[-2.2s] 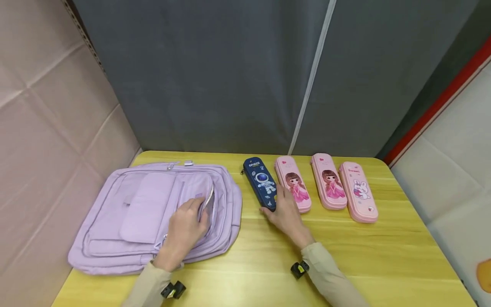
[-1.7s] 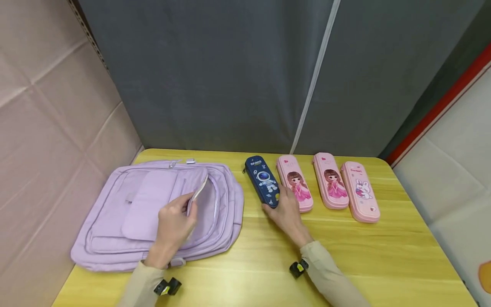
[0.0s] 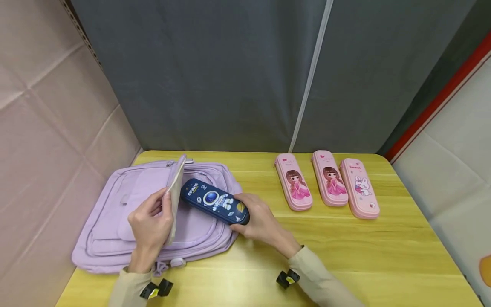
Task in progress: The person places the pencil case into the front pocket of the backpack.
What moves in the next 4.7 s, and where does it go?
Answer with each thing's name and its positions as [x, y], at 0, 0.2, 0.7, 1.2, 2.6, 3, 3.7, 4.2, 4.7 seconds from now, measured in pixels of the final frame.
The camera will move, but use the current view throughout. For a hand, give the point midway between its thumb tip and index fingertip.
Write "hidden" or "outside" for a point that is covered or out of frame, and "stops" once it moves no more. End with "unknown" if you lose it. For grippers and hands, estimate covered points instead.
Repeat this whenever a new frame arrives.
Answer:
navy astronaut pencil case: [216, 201] [210, 205] [198, 212] [192, 212] [185, 215] stops
right hand: [231, 213] [226, 214] [215, 213] [204, 213] [195, 213] [206, 207] [253, 190] [278, 188] [298, 190]

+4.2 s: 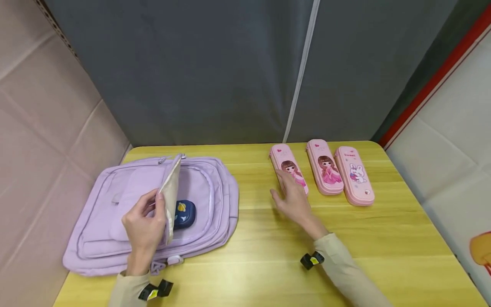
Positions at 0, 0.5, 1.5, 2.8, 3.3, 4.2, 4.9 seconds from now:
pink princess pencil case: [288, 169] [289, 172] [289, 172] [282, 164] [267, 163] [227, 173] [212, 190]
right hand: [274, 181] [294, 182] [297, 190] [291, 184] [277, 182] [247, 190] [233, 195]

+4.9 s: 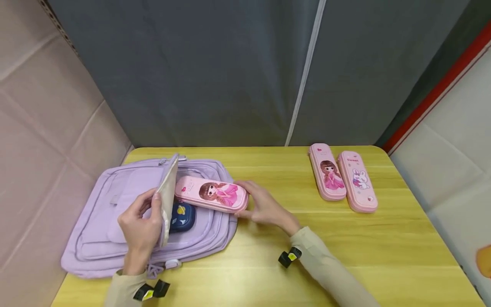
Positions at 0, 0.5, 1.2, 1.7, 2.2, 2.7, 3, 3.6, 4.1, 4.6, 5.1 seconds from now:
pink princess pencil case: [212, 194] [200, 187] [188, 184] [185, 185] [183, 186] stops
right hand: [233, 199] [223, 189] [210, 184] [201, 184] [198, 186] [223, 181] [243, 178] [289, 175] [320, 178] [330, 182] [333, 186]

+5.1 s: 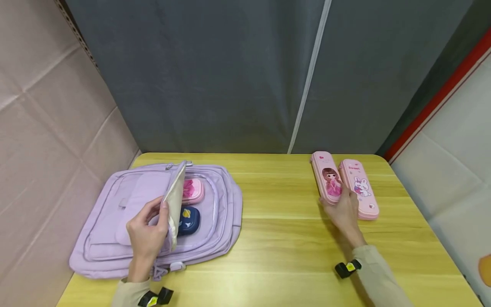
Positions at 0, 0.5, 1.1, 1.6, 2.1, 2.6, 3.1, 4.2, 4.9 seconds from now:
pink princess pencil case: [328, 178] [328, 178] [326, 173] [307, 167] [281, 166] [249, 177] [226, 194] [207, 211] [195, 208]
left hand: [162, 202] [161, 202] [162, 202] [160, 202] [161, 197] [155, 194] [149, 191] [149, 190] [154, 191]
right hand: [334, 192] [334, 196] [334, 192] [316, 188] [292, 186] [264, 196] [247, 209] [233, 215] [224, 211]

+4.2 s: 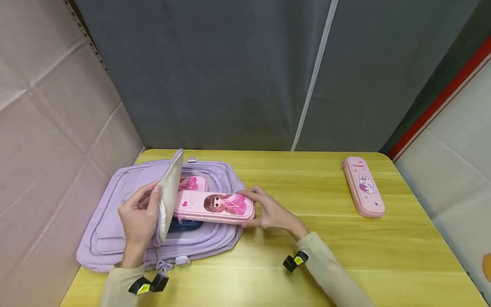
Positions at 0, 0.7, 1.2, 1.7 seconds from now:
pink princess pencil case: [213, 206] [201, 204] [195, 204] [192, 205]
right hand: [239, 211] [229, 207] [225, 207] [214, 206]

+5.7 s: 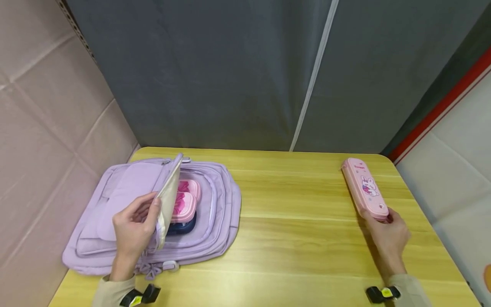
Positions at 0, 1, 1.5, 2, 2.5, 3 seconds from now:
pink bunny pencil case: [365, 188] [347, 178] [326, 174] [306, 174] [286, 172] [261, 175]
right hand: [378, 210] [364, 201] [344, 195] [326, 195] [307, 192] [283, 192]

